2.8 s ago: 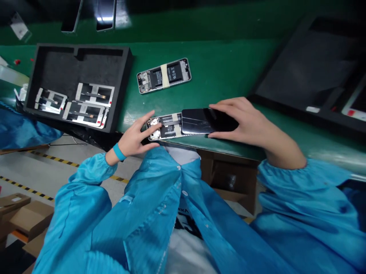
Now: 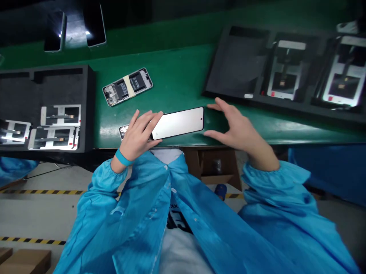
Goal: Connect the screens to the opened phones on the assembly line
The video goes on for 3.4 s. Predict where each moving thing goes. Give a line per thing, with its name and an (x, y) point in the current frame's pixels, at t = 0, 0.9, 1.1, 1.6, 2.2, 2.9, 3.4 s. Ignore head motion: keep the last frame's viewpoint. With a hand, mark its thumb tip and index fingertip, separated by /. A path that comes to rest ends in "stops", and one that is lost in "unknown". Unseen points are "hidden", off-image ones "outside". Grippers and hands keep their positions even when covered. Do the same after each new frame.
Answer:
left hand: (158, 138)/(163, 112) (160, 138)/(156, 112) (159, 138)/(156, 112) (146, 142)/(145, 115) (146, 147)/(142, 114) (140, 139)/(135, 132) (134, 126)/(138, 128)
right hand: (203, 134)/(212, 98) (207, 134)/(212, 96) (201, 132)/(206, 96) (191, 133)/(204, 96) (181, 136)/(167, 105) (175, 136)/(165, 110) (174, 136)/(167, 107)

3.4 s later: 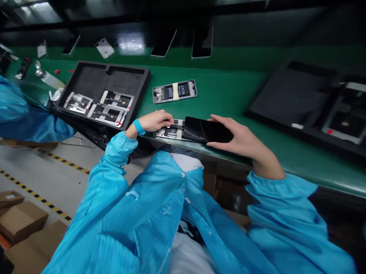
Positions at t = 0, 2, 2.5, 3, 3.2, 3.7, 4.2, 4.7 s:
black phone screen panel: (209, 131) hidden hidden (116, 99) stops
black phone screen panel: (350, 113) outside (227, 107) (199, 153) (216, 135) (224, 132) (222, 131) (212, 132)
right hand: (207, 142)/(207, 115) (339, 102)/outside (269, 96)/(255, 99) (216, 135)/(205, 137) (226, 126)/(219, 127) (199, 126)/(201, 115) (184, 121)/(177, 117) (177, 129)/(172, 127)

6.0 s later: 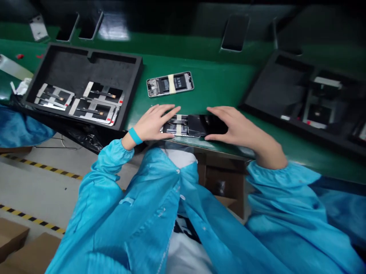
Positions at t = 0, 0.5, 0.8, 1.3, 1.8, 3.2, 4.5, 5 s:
left hand: (173, 138)/(178, 108) (172, 139)/(183, 106) (192, 139)/(207, 106) (190, 133)/(207, 114) unknown
right hand: (204, 138)/(202, 110) (208, 141)/(208, 111) (206, 141)/(207, 109) (254, 135)/(262, 111) (259, 129)/(249, 118) (252, 129)/(259, 111) (216, 140)/(224, 115) (205, 132)/(204, 119)

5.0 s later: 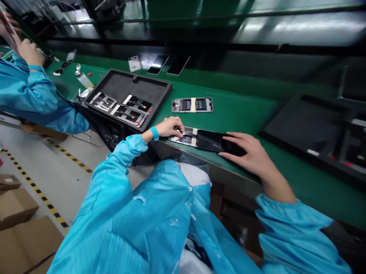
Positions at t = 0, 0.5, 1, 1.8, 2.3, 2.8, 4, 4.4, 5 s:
black phone screen panel: (222, 143) (221, 138) (214, 137) (141, 99) (134, 102) (138, 102) stops
black phone screen panel: outside outside outside outside outside outside (222, 139) (226, 139) (227, 141)
left hand: (182, 136)/(183, 133) (183, 136)/(181, 133) (181, 134)/(178, 131) (134, 92)/(134, 93) (135, 101)/(122, 103) (144, 107)/(145, 85) (192, 127)/(188, 126) (195, 124)/(187, 125) (179, 140)/(181, 129)
right hand: (221, 151)/(221, 139) (225, 144)/(224, 141) (221, 145)/(217, 139) (245, 124)/(246, 113) unknown

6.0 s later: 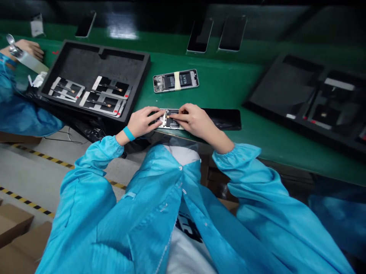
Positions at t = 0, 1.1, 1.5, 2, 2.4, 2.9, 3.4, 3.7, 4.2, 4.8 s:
black phone screen panel: (216, 119) (217, 119) (217, 119) (219, 118) (216, 118) (216, 118) (225, 119) stops
left hand: (162, 122)/(165, 114) (162, 125)/(168, 117) (162, 124)/(167, 113) (162, 126)/(167, 119) (173, 131)/(183, 106) (184, 134)/(197, 100) (191, 128)/(216, 103) (194, 128)/(217, 103) (195, 129)/(212, 103) (195, 129)/(204, 102)
right hand: (174, 119)/(168, 118) (174, 120)/(169, 119) (186, 117)/(182, 104) (223, 130)/(227, 104) (215, 131)/(219, 107) (213, 131)/(219, 106) (238, 124)/(250, 94) (242, 127)/(257, 95) (244, 121)/(256, 95) (260, 123)/(257, 96)

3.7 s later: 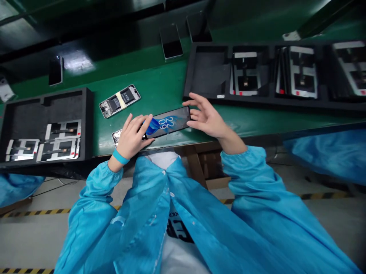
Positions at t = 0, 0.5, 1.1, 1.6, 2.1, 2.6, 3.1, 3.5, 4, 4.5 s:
black phone screen panel: (168, 123) (168, 122) (167, 123) (167, 123) (168, 122) (167, 123) (161, 125) (159, 127) (157, 127) (161, 128)
left hand: (152, 137)/(153, 114) (152, 138)/(150, 114) (153, 138)/(147, 115) (150, 139)/(143, 113) (132, 143)/(135, 117) (131, 145)/(133, 122) (130, 145)/(134, 123) (131, 145)/(131, 123) (125, 138)/(125, 135) (130, 137)/(133, 136)
right hand: (184, 124)/(185, 93) (184, 118)/(185, 92) (191, 118)/(184, 94) (188, 121)/(181, 97) (183, 117)/(183, 98) (183, 120)/(185, 100) (173, 129)/(173, 105) (172, 139)/(169, 111) (169, 135)/(166, 114) (169, 136)/(168, 117)

